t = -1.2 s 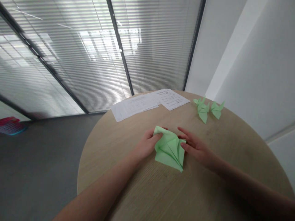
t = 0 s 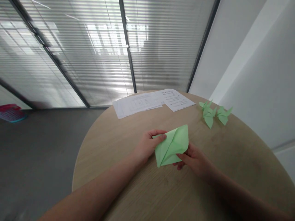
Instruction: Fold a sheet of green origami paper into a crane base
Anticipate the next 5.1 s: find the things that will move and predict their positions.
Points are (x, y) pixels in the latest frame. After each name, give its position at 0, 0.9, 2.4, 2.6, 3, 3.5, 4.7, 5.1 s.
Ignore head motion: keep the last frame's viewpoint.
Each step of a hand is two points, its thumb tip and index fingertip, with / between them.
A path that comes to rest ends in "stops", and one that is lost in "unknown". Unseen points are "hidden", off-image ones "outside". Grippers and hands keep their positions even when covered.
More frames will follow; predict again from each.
partly folded green origami paper: (171, 145) (176, 145) (177, 139) (178, 140) (178, 141) (179, 141) (177, 162) (175, 158)
left hand: (168, 136)/(167, 135) (166, 139)/(164, 140) (167, 149)/(174, 140) (168, 152)/(176, 141) (169, 152)/(176, 144) (174, 146)/(176, 141) (180, 158)/(179, 156) (177, 150)/(175, 151)
right hand: (174, 152)/(171, 144) (178, 146)/(173, 145) (188, 152)/(180, 148) (187, 151)/(184, 150) (185, 147)/(186, 148) (179, 144)/(179, 137) (177, 157)/(173, 136) (177, 153)/(174, 136)

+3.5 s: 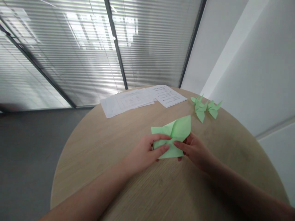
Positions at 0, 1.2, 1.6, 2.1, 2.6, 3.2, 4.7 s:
partly folded green origami paper: (171, 138) (170, 160) (169, 156) (169, 149) (173, 148) (174, 149) (162, 163)
left hand: (167, 144)/(169, 139) (173, 157)/(172, 154) (170, 148)/(169, 149) (166, 147)/(168, 147) (169, 147)/(172, 144) (173, 154)/(175, 149) (164, 154)/(161, 164)
right hand: (172, 142)/(172, 134) (171, 155)/(166, 134) (170, 151)/(167, 133) (167, 151)/(167, 132) (171, 150)/(167, 129) (174, 149)/(168, 126) (172, 163)/(178, 174)

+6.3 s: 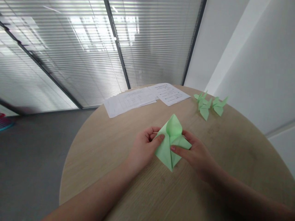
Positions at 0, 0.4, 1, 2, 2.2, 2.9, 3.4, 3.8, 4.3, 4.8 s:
partly folded green origami paper: (172, 142) (169, 150) (169, 150) (175, 153) (175, 153) (178, 154) (182, 165) stops
left hand: (166, 136)/(166, 134) (162, 143)/(159, 140) (166, 147)/(165, 147) (170, 157)/(175, 150) (169, 156)/(174, 149) (169, 157)/(179, 151) (173, 165)/(177, 163) (173, 161)/(176, 149) (175, 160)/(174, 155) (176, 160)/(178, 158)
right hand: (170, 146)/(172, 133) (175, 144)/(177, 148) (173, 145)/(179, 149) (190, 153)/(187, 153) (189, 148)/(189, 150) (188, 149)/(182, 144) (185, 151)/(186, 150) (183, 152)/(178, 145) (185, 154)/(182, 157) (186, 155)/(183, 160)

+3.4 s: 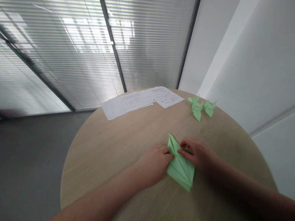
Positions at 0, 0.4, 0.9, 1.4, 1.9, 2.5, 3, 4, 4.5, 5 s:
partly folded green origami paper: (179, 163) (178, 162) (179, 162) (179, 162) (180, 163) (179, 158) (180, 158) (181, 157) (177, 158) (171, 157)
left hand: (171, 162)/(174, 161) (170, 159)/(173, 148) (173, 158)/(171, 153) (174, 158)/(175, 156) (173, 164)/(172, 164) (174, 166)/(176, 165) (175, 177)/(179, 165) (177, 195)/(182, 171) (172, 170)/(178, 167) (166, 137)/(166, 135)
right hand: (181, 150)/(182, 149) (180, 151)/(174, 144) (181, 153)/(179, 155) (182, 153)/(179, 158) (181, 154)/(181, 153) (186, 157)/(180, 156) (185, 158)/(179, 156) (188, 153)/(183, 152) (184, 169)/(182, 167) (178, 168)/(178, 167)

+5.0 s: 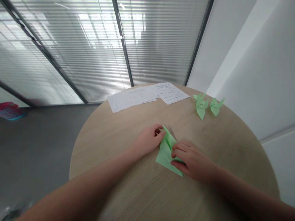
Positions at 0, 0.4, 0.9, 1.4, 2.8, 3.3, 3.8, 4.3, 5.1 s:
left hand: (164, 132)/(165, 130) (163, 128)/(167, 130) (160, 124)/(164, 124) (165, 131)/(168, 132) (163, 151)/(165, 140) (164, 152)/(166, 150) (167, 170)/(167, 148) (165, 155)/(168, 150) (163, 155)/(167, 151)
right hand: (172, 162)/(173, 161) (172, 162)/(173, 161) (172, 162)/(173, 161) (172, 163)/(173, 162) (175, 160)/(174, 160) (175, 159)/(175, 161) (177, 157)/(174, 160) (178, 150)/(173, 144) (182, 148)/(172, 149)

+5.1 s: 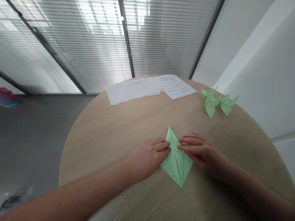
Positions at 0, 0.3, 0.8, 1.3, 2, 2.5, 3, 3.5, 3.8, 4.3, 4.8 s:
right hand: (188, 150)/(177, 150) (188, 149)/(177, 150) (188, 148)/(179, 150) (189, 149)/(178, 152) (188, 151)/(177, 152) (186, 148)/(177, 147) (185, 148)/(177, 148) (183, 145)/(177, 141) (182, 145)/(176, 140) (180, 154)/(177, 155) (178, 156)/(173, 152)

